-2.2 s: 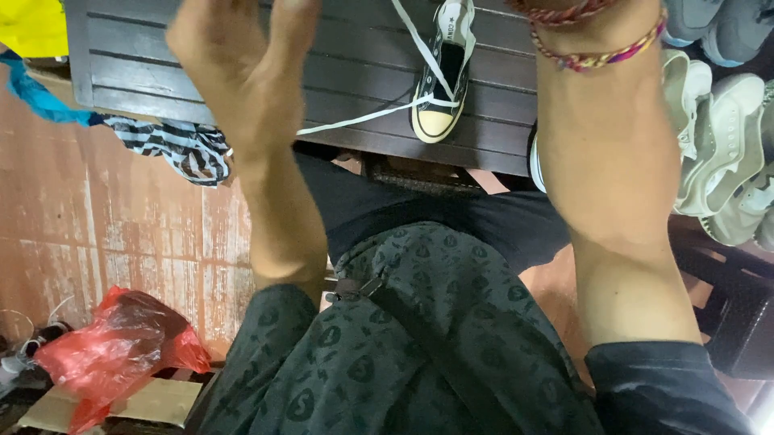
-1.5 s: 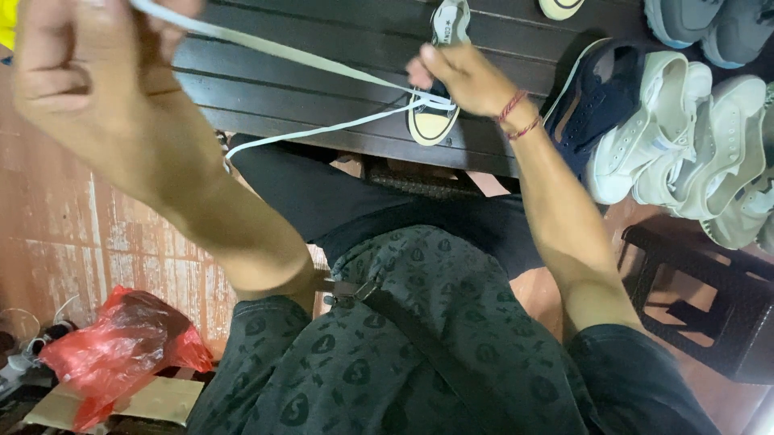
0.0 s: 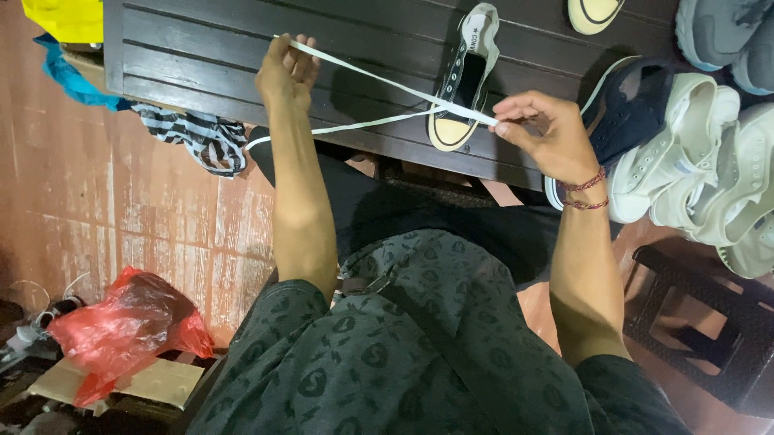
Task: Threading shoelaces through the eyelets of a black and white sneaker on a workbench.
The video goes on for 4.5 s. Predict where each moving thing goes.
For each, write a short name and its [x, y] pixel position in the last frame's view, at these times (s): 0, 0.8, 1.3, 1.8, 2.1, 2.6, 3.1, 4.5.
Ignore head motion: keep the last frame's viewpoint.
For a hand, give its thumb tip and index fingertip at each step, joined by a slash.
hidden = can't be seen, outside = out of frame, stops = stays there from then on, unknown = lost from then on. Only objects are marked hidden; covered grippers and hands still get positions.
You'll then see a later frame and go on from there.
white flat shoelace: [423, 99] [426, 110] [441, 122] [438, 123] [438, 124] [443, 114] [462, 105] [472, 109]
left hand: [287, 41]/[289, 42] [338, 55]/[342, 60] [439, 92]/[437, 96] [442, 94]/[437, 94] [447, 87]/[439, 91] [430, 91]/[429, 77] [433, 105]/[434, 70] [448, 110]/[434, 95]
right hand: [494, 131]/[493, 112] [492, 140]/[494, 124] [484, 138]/[483, 122] [458, 100]/[455, 93] [459, 98]/[451, 93] [492, 101]/[487, 109] [558, 103]/[549, 116] [692, 152]/[673, 154]

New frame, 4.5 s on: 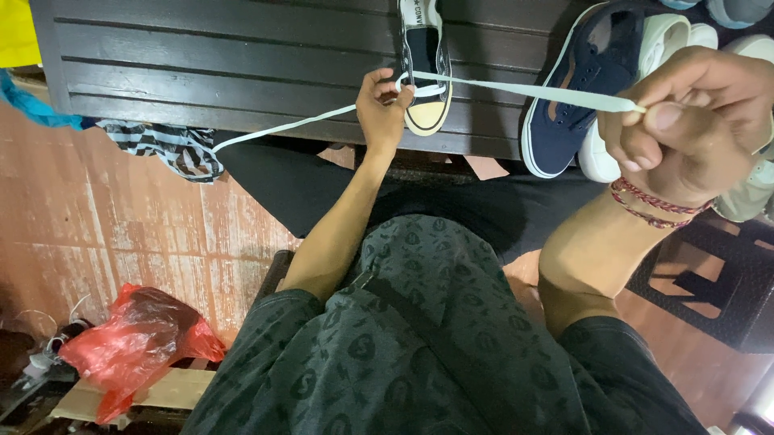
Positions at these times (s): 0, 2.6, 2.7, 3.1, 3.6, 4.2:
white flat shoelace: [429, 82] [401, 77] [387, 73] [367, 89] [401, 81] [403, 85]
left hand: [412, 86]/[395, 71] [369, 71]/[379, 62] [316, 78]/[337, 71] [228, 125]/[246, 122] [213, 155]/[227, 154] [324, 108]/[322, 101]

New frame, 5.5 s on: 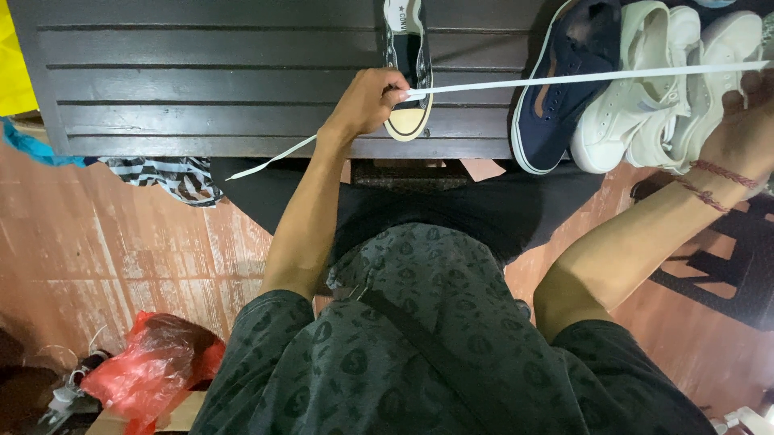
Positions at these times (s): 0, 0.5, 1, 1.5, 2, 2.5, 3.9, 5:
white flat shoelace: [423, 92] [426, 91] [424, 110] [406, 97] [421, 98] [421, 97] [427, 93] [440, 91]
left hand: [405, 94]/[408, 101] [403, 96]/[407, 103] [413, 115]/[416, 112] [417, 141]/[415, 144] [407, 85]/[412, 79] [404, 87]/[406, 87] [422, 113]/[422, 71] [435, 97]/[415, 66]
right hand: outside/[773, 78] outside/[766, 100] unknown

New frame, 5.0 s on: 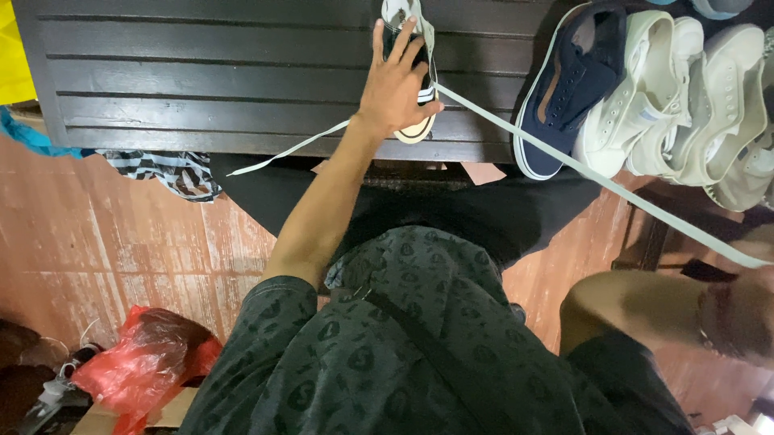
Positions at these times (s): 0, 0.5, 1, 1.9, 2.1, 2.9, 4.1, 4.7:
white flat shoelace: [443, 91] [437, 91] [416, 99] [435, 113] [466, 109] [507, 95] [435, 98] [437, 97]
left hand: [439, 96]/[420, 65] [420, 61]/[414, 41] [420, 49]/[424, 37] [408, 45]/[410, 38] [401, 41]/[407, 32] [404, 71]/[409, 79] [412, 73]/[416, 66] [414, 71]/[421, 70]
right hand: [761, 246]/[754, 245] [730, 234]/[730, 230] [468, 113]/[462, 110] [474, 143]/[465, 129] [572, 141]/[583, 127] [728, 138]/[750, 110] [442, 65]/[448, 62] [451, 60]/[456, 60]

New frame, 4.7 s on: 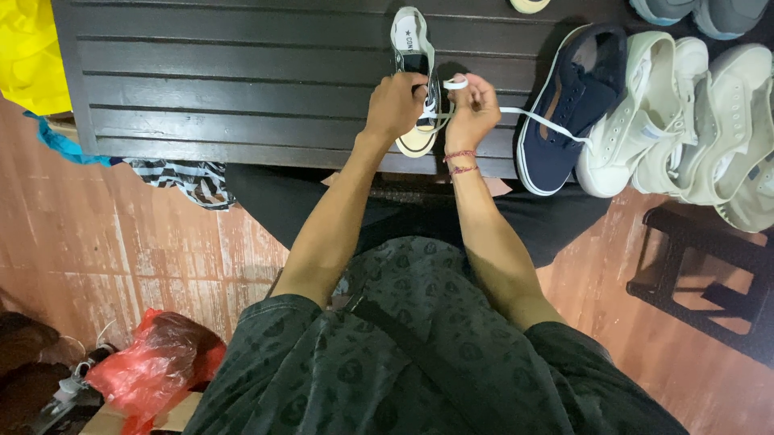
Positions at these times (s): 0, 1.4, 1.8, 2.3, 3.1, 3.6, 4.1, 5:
white flat shoelace: [443, 114] [430, 106] [426, 111] [431, 114] [435, 111] [439, 108] [436, 107] [432, 113]
left hand: [422, 88]/[429, 87] [416, 95]/[416, 105] [413, 93]/[423, 94] [422, 117]/[428, 98] [426, 120]/[426, 109] [423, 93]/[426, 99] [422, 92]/[432, 99] [421, 99]/[424, 102]
right hand: [457, 79]/[462, 78] [438, 94]/[433, 78] [444, 75]/[446, 69] [464, 66]/[465, 64] [439, 93]/[441, 92] [444, 98]/[441, 88] [443, 93]/[442, 94] [447, 102]/[456, 92]

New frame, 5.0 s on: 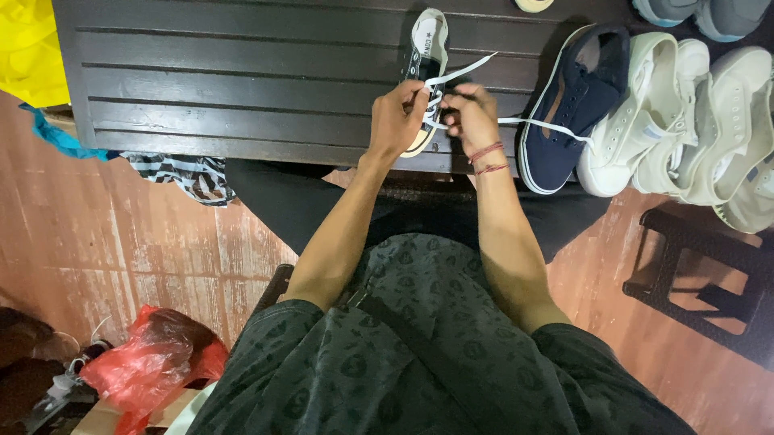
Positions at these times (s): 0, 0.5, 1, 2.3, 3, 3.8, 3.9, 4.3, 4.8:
white flat shoelace: [434, 106] [437, 107] [445, 111] [437, 114] [433, 113] [450, 107] stops
left hand: [424, 92]/[427, 96] [426, 118]/[432, 92] [426, 124]/[431, 96] [421, 93]/[434, 66] [423, 70]/[427, 68] [440, 66]/[444, 44] [441, 66]/[444, 47] [445, 55]/[432, 53] [459, 60]/[457, 31]
right hand: [449, 95]/[458, 86] [460, 81]/[453, 75] [472, 116]/[474, 124] [441, 100]/[439, 102] [439, 107]/[442, 102] [464, 110]/[460, 116] [462, 113]/[458, 120] [451, 119]/[449, 128] [448, 120]/[446, 129]

